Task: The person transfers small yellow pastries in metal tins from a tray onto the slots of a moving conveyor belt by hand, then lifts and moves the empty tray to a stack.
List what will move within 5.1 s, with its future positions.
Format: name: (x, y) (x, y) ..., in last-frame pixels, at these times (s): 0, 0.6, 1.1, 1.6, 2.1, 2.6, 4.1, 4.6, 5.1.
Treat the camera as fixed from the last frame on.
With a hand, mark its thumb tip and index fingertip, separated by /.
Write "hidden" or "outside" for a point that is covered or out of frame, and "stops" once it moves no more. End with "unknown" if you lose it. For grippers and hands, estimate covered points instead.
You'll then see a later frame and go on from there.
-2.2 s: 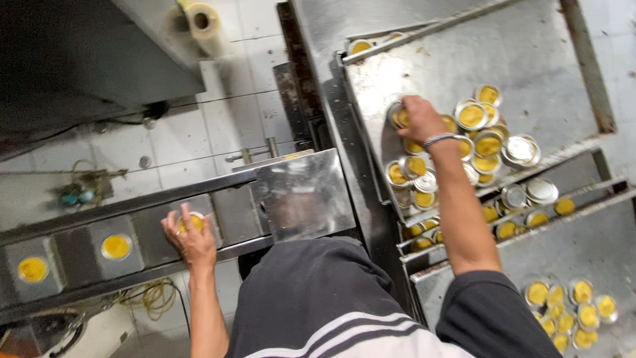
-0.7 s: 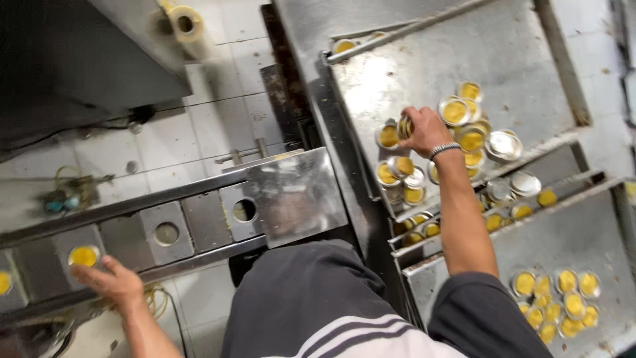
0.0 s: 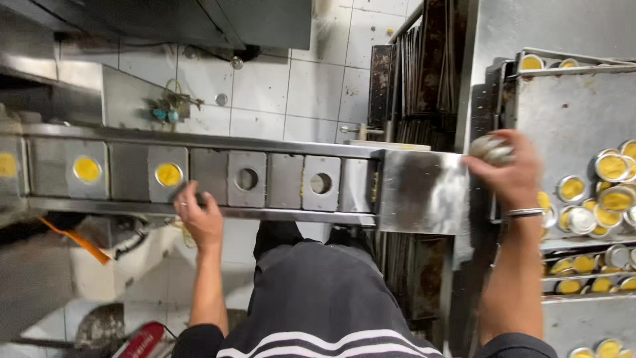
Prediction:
small stack of pastry tins: (491, 150) (206, 176) (250, 180) (292, 183) (301, 188) (298, 184) hidden hidden hidden
left hand: (204, 194)/(195, 183) (185, 187)/(188, 175) (206, 185)/(210, 177) (213, 188)/(207, 171) (198, 180)/(198, 172) (204, 180)/(204, 172) (348, 198)/(352, 185) (350, 192)/(327, 177) (404, 194)/(404, 178)
right hand: (465, 161)/(494, 134) (211, 192)/(203, 168) (244, 193)/(250, 167) (278, 189)/(292, 167) (286, 189)/(299, 175) (288, 183)/(298, 172) (435, 232)/(444, 220) (536, 222)/(540, 192) (589, 188)/(578, 183)

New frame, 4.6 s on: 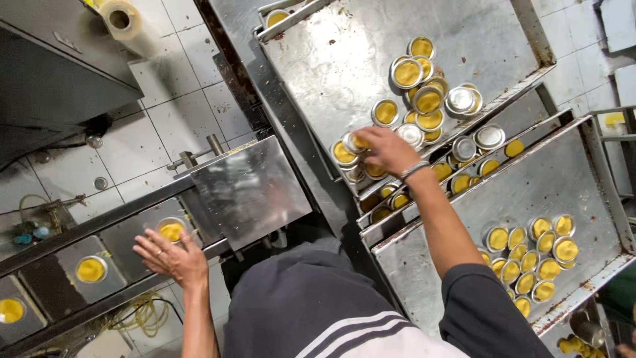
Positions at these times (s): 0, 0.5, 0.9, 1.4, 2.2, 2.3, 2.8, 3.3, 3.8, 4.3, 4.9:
yellow pastry in metal tin: hidden (350, 124) (350, 168) (323, 175) (147, 250) (136, 246) outside stops
yellow pastry in metal tin: hidden hidden (330, 132) (330, 132) (330, 132) (330, 132) (330, 132) (335, 119) (343, 118) (354, 109) (354, 109)
left hand: (180, 231)/(147, 231) (222, 207)/(210, 194) (271, 189)/(275, 173) (294, 203)/(282, 174) (125, 274)/(85, 274) (105, 272)/(66, 274) (74, 272)/(36, 282) (45, 282)/(8, 307) (86, 314)/(54, 342) (18, 333)/outside outside
right hand: (367, 161)/(352, 133) (375, 111)/(367, 110) (364, 160)/(369, 157) (318, 178)/(322, 154) (265, 183)/(265, 185) (279, 167)/(274, 181) (360, 137)/(355, 145) (329, 116)/(325, 123) (340, 130)/(345, 101) (351, 118)/(358, 89) (358, 164)/(371, 143)

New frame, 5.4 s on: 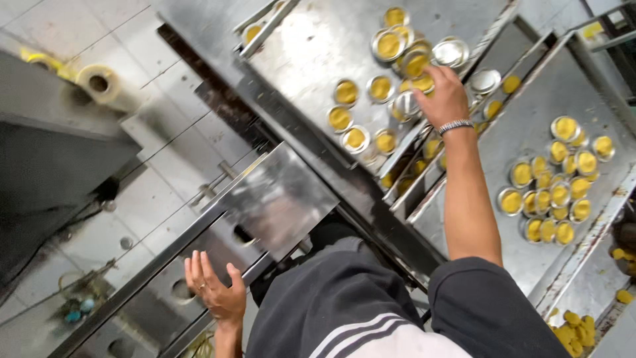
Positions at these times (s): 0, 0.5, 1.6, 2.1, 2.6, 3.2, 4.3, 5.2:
stack of pastry tins: hidden hidden (334, 74) (347, 75) (340, 78) (339, 78) (354, 71) (352, 67)
stack of pastry tins: (416, 63) (388, 74) (384, 21) (408, 10) (405, 42) (418, 43) (435, 63) (470, 65)
left hand: (223, 263)/(200, 255) (262, 193)/(247, 174) (342, 92)/(340, 57) (356, 88)/(349, 59) (388, 55)/(399, 25) (359, 72)/(344, 37) (366, 75)/(372, 50) (432, 58)/(432, 55)
right hand: (411, 90)/(421, 69) (380, 91)/(390, 55) (388, 48)/(376, 21) (409, 32)/(400, 6) (397, 63)/(404, 32) (409, 59)/(409, 30) (439, 82)/(433, 55) (467, 88)/(464, 61)

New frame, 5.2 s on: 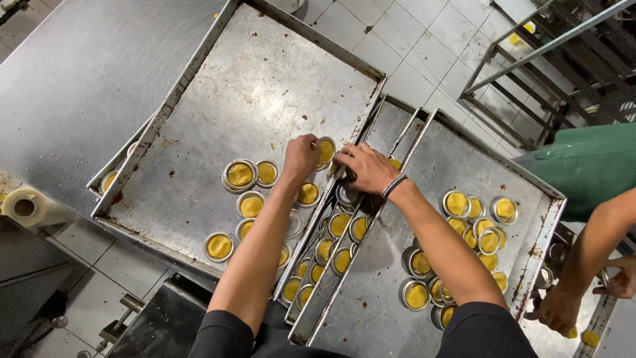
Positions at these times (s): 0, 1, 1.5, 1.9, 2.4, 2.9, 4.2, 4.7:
stack of pastry tins: (240, 175) (248, 157) (236, 182) (209, 194) (254, 203) (256, 229) (240, 225) outside
stack of pastry tins: (343, 165) (329, 137) (286, 183) (288, 179) (289, 178) (304, 187) (275, 219) (278, 258)
left hand: (319, 149)/(320, 144) (256, 173)/(253, 145) (239, 198)/(241, 173) (219, 213)/(210, 186) (255, 220)/(257, 191) (255, 245)/(261, 219) (245, 257)/(232, 224) outside
right hand: (348, 186)/(338, 160) (336, 151)/(324, 128) (291, 198)/(278, 170) (292, 192)/(280, 161) (293, 187)/(281, 158) (306, 186)/(302, 175) (275, 243)/(267, 209) (267, 254)/(273, 243)

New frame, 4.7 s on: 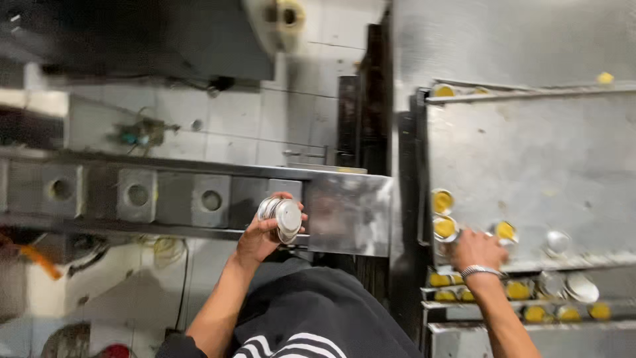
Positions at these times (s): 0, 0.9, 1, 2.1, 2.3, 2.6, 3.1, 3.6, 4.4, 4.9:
stack of pastry tins: (280, 216) (81, 193) (71, 195) (80, 196) (60, 196) (124, 198) (94, 193) (67, 195) (85, 193) (116, 198)
stack of pastry tins: (461, 249) (286, 209) (272, 214) (240, 233) (245, 239) (238, 234) (238, 234) (232, 235) (219, 235) (219, 238)
left hand: (277, 221)/(289, 195) (93, 203)/(77, 176) (83, 204)/(63, 180) (88, 209)/(72, 186) (74, 207)/(48, 186) (136, 201)/(124, 182) (110, 198)/(91, 179) (95, 198)/(63, 183) (101, 196)/(79, 181) (138, 199)/(117, 184)
right hand: (462, 239)/(467, 237) (265, 218)/(294, 197) (254, 221)/(282, 200) (221, 241)/(247, 221) (227, 246)/(252, 225) (218, 242)/(243, 221) (218, 243)/(243, 223) (211, 245)/(236, 224) (200, 245)/(225, 221) (199, 247)/(225, 224)

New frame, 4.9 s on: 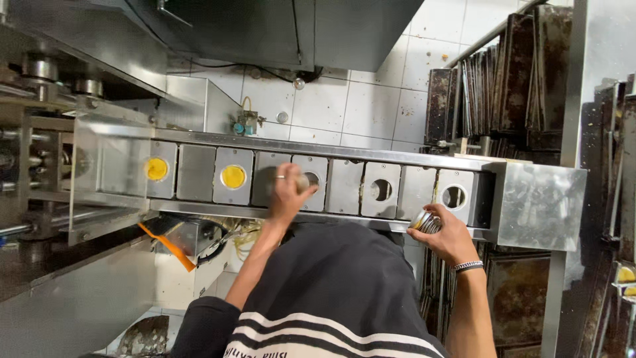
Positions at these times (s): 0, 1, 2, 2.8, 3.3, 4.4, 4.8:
stack of pastry tins: (297, 183) (258, 179) (294, 196) (301, 191) (312, 190) (304, 191) (293, 188)
stack of pastry tins: (426, 223) (428, 223) (330, 184) (356, 185) (403, 189) (405, 191) (452, 191)
left hand: (317, 184)/(299, 169) (288, 177)/(259, 166) (308, 192)/(300, 175) (318, 193)/(312, 174) (323, 194)/(322, 174) (318, 187)/(314, 175) (305, 185)/(301, 173)
right hand: (408, 232)/(424, 209) (411, 233)/(427, 210) (332, 195)/(333, 171) (357, 191)/(357, 174) (387, 196)/(411, 181) (395, 197)/(409, 181) (435, 191)/(462, 186)

